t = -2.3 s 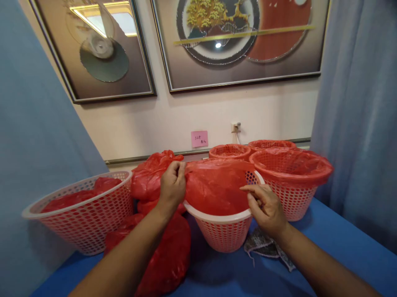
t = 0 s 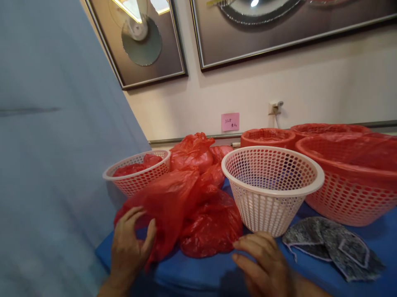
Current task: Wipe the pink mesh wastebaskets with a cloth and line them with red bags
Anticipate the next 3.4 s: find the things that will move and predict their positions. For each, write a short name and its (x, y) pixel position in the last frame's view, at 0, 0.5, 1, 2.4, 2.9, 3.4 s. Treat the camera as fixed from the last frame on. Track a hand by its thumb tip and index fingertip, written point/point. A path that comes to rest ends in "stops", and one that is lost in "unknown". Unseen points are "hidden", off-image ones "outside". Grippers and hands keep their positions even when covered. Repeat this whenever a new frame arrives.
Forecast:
red plastic liner bag: (163, 206) (183, 217) (227, 195) stops
knotted full red bag: (193, 153) (193, 153) (193, 153) hidden (198, 146) (206, 155)
left hand: (154, 220)/(148, 212) (195, 236)/(201, 226) (186, 218)/(184, 207) unknown
right hand: (252, 265)/(234, 260) (216, 242)/(202, 226) (214, 241)/(210, 228) (225, 231)/(215, 223) (223, 231)/(215, 227) (224, 234)/(216, 231)

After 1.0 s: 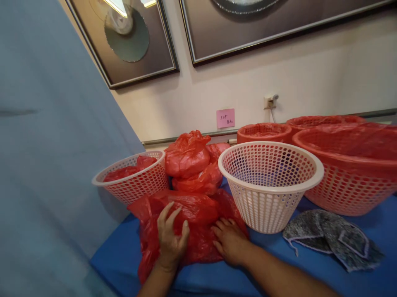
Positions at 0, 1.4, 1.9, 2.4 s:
knotted full red bag: (187, 154) hidden (194, 144) (203, 153)
right hand: (214, 242)/(209, 229) (224, 231)/(214, 224) (223, 232)/(214, 228) (224, 235)/(215, 232)

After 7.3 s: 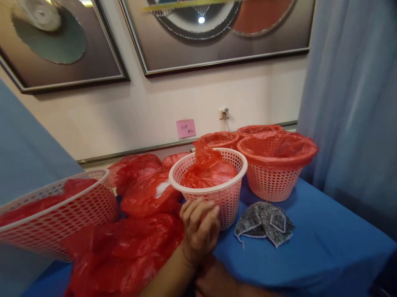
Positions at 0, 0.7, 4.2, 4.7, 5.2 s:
red plastic liner bag: (277, 148) (272, 146) hidden hidden (117, 265)
left hand: (214, 215)/(220, 208) (224, 240)/(231, 242) unknown
right hand: (188, 293)/(183, 281) (299, 166)/(301, 146) unknown

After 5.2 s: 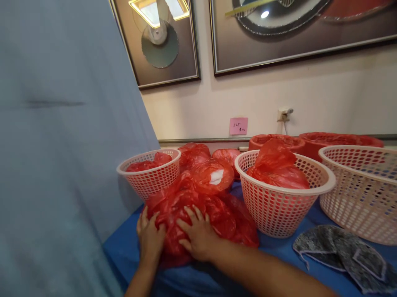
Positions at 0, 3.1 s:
right hand: (180, 247)/(176, 225) (230, 237)/(221, 231)

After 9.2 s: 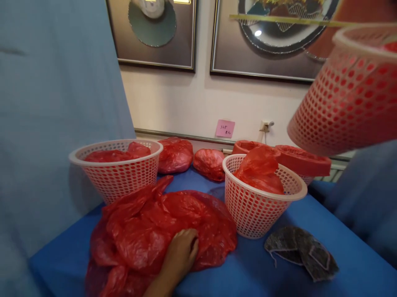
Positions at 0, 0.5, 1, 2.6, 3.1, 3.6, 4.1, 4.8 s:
pink mesh wastebasket: hidden (199, 122) (198, 172) (197, 160) stops
red bag with white paper inside: hidden (210, 105) (193, 158) (199, 150) stops
pink mesh wastebasket with red liner: (302, 163) (302, 163) (302, 163) (299, 162) (338, 182) (388, 212) (385, 216) (385, 216)
grey knitted cloth: (302, 250) (302, 250) (302, 250) (302, 250) (302, 250) (302, 250) (302, 250) (288, 220)
left hand: (194, 241)/(199, 242) (193, 248)/(198, 249) (192, 252)/(198, 253) unknown

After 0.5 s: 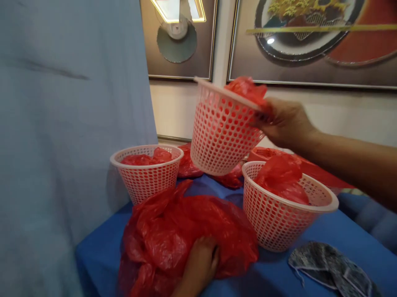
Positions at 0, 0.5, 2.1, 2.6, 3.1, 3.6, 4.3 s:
pink mesh wastebasket: (225, 128) (218, 175) (216, 163) stops
red bag with white paper inside: (236, 111) (213, 161) (219, 153) stops
pink mesh wastebasket with red liner: (319, 173) (319, 173) (324, 169) (374, 193) outside outside outside
grey knitted cloth: (329, 268) (329, 268) (329, 268) (329, 268) (329, 268) (329, 268) (313, 231)
right hand: (251, 122)/(254, 120) (222, 169)/(221, 168) (338, 171)/(336, 163) (380, 180)/(386, 186) outside outside outside

